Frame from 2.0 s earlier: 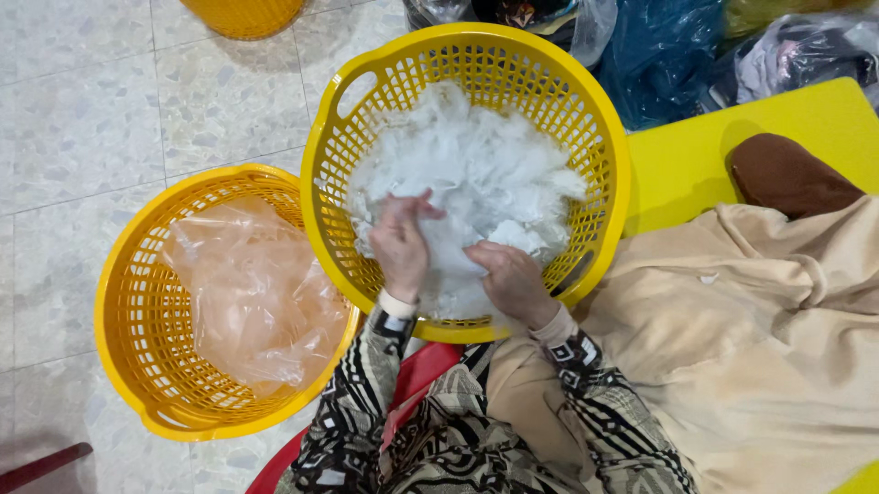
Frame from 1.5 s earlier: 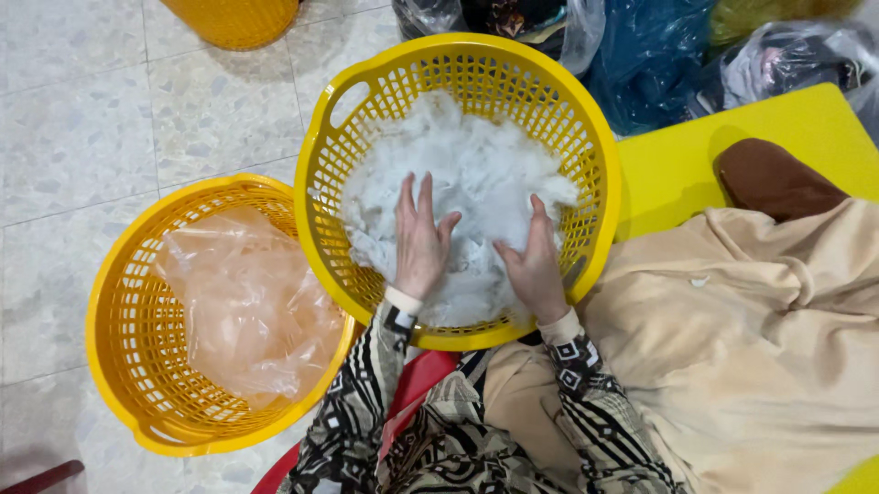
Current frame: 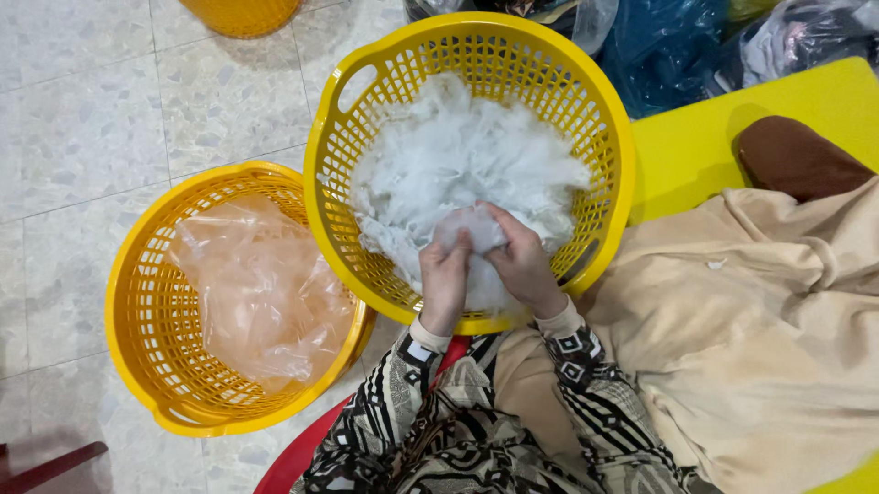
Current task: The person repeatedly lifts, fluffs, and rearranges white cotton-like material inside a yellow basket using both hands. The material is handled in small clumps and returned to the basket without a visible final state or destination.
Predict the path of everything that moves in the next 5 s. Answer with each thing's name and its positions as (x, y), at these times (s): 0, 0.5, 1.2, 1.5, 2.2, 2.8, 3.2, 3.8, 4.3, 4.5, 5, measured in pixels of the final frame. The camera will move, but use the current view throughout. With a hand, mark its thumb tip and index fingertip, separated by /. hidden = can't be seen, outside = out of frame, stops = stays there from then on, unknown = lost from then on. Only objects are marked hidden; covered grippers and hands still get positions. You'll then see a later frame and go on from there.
left hand: (473, 231)/(478, 227) (389, 194)/(395, 185) (514, 245)/(511, 215) (479, 276)/(504, 257) (464, 242)/(463, 211) (449, 182)/(417, 132) (478, 241)/(478, 224) (466, 271)/(484, 247) (411, 249)/(415, 241) (430, 242)/(439, 229) (297, 197)/(326, 194)
right hand: (480, 246)/(482, 204) (519, 258)/(510, 249) (531, 220)/(533, 220) (561, 180)/(554, 187) (482, 255)/(476, 235) (527, 253)/(542, 216) (526, 240)/(549, 201) (588, 209)/(581, 216) (578, 178)/(593, 146) (478, 234)/(480, 208) (514, 265)/(515, 263)

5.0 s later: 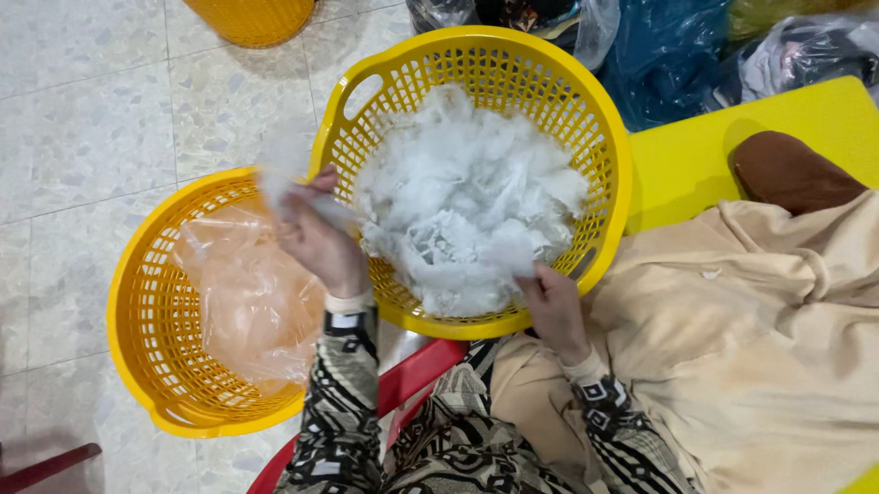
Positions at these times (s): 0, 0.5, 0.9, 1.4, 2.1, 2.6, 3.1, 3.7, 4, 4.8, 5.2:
white cotton-like fiber stuffing: (468, 195) (470, 197) (469, 195) (462, 201) (459, 201) (468, 197) (472, 177) (472, 177) (461, 182) (470, 190) (459, 174)
left hand: (308, 201)/(336, 200) (480, 233)/(472, 196) (481, 193)/(479, 190) (471, 199)/(469, 164) (428, 276)/(430, 257) (474, 261)/(470, 260) (396, 180)/(393, 186) (460, 231)/(451, 222) (463, 253)/(442, 194) (424, 223)/(426, 190) (450, 237)/(449, 229)
right hand: (517, 276)/(518, 275) (521, 257)/(533, 241) (513, 264)/(518, 265) (508, 240)/(501, 193) (488, 254)/(492, 226) (485, 251)/(483, 246) (514, 252)/(510, 248) (470, 234)/(466, 215) (492, 249)/(511, 249) (511, 189)/(521, 169) (468, 182)/(472, 190)

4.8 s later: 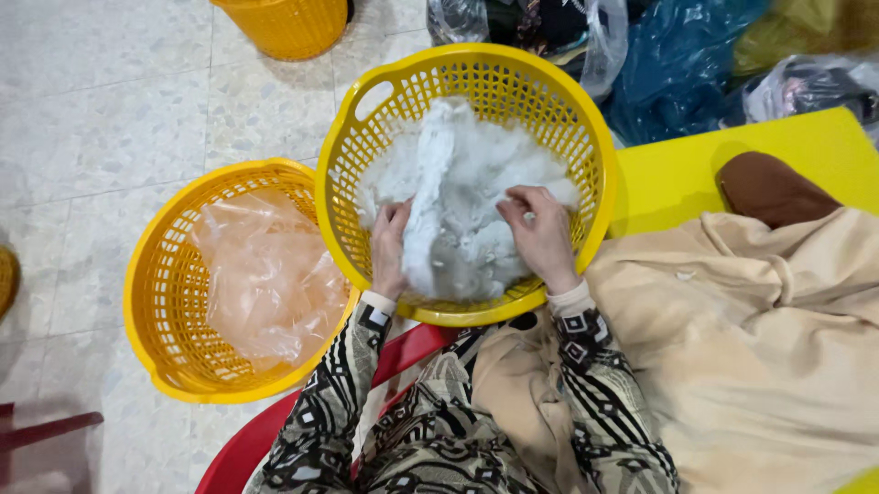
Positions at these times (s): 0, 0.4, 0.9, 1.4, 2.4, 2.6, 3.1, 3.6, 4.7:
left hand: (414, 230)/(417, 198) (440, 246)/(440, 238) (445, 261)/(445, 261) (396, 268)/(398, 255) (415, 234)/(410, 213) (479, 228)/(481, 220) (452, 244)/(446, 253) (429, 203)/(405, 183) (375, 272)/(382, 262)
right hand: (500, 200)/(511, 180) (461, 192)/(465, 200) (478, 173)/(487, 182) (566, 140)/(580, 149) (575, 166)/(569, 171) (512, 210)/(522, 190) (525, 223)/(522, 215) (544, 218)/(545, 210) (573, 159)/(576, 154)

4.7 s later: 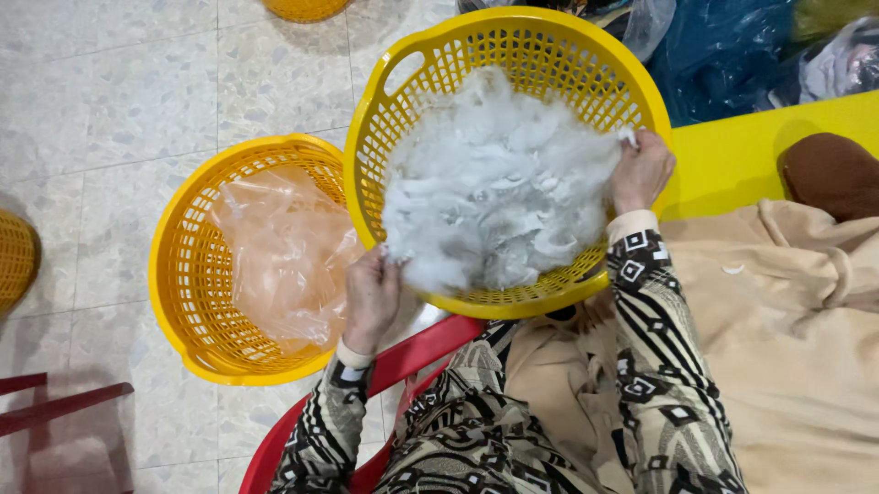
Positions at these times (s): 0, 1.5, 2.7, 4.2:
white cotton-like fiber stuffing: (494, 185) (492, 165) (500, 178) (495, 171)
left hand: (406, 255)/(413, 245) (474, 170)/(473, 167) (421, 144)/(418, 147) (489, 187)/(488, 191)
right hand: (617, 141)/(621, 135) (517, 222)/(514, 211) (558, 215)/(572, 219) (517, 214)/(519, 214)

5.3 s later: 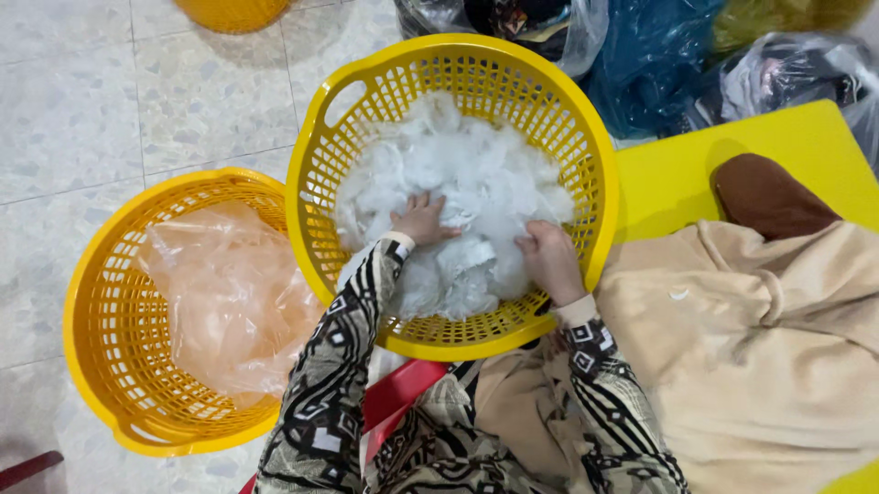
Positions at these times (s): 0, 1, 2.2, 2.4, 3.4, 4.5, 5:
white cotton-like fiber stuffing: (453, 203) (463, 183) (465, 187) (463, 187) (466, 189) (472, 182) (461, 186)
left hand: (459, 229)/(442, 188) (382, 150)/(366, 143) (390, 240)/(385, 235) (426, 232)/(429, 215) (455, 257)/(437, 252) (442, 265)/(433, 252) (495, 247)/(487, 244)
right hand: (515, 233)/(523, 229) (552, 230)/(550, 215) (483, 241)/(489, 204) (458, 246)/(470, 211) (523, 247)/(518, 201) (560, 163)/(570, 144) (536, 185)/(538, 163)

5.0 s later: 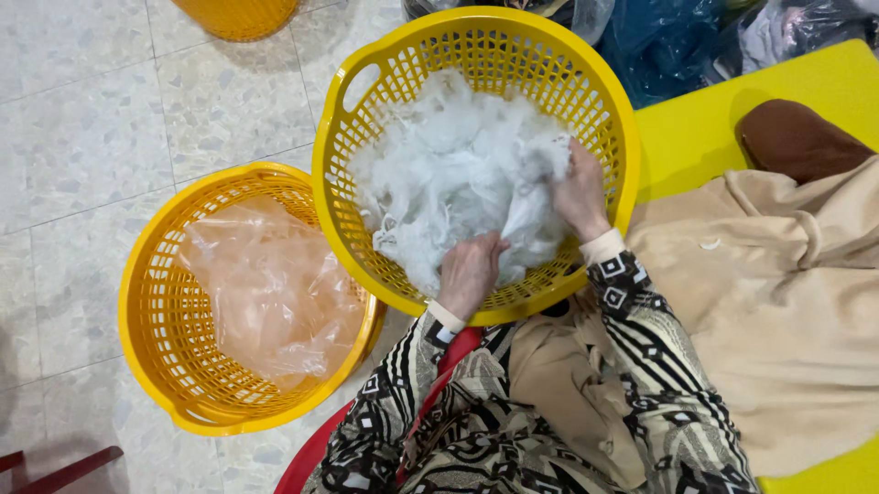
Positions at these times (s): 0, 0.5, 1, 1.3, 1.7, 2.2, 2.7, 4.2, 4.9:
left hand: (503, 241)/(496, 239) (327, 294)/(333, 287) (456, 235)/(455, 234) (453, 202)/(455, 202) (354, 130)/(354, 133) (493, 214)/(499, 200) (489, 233)/(487, 234) (423, 186)/(427, 181) (468, 188)/(467, 179)
right hand: (541, 171)/(542, 148) (605, 138)/(602, 132) (470, 244)/(474, 228) (484, 235)/(497, 249) (544, 256)/(547, 265) (525, 236)/(533, 219) (567, 195)/(566, 195) (509, 264)/(499, 243) (557, 247)/(564, 240)

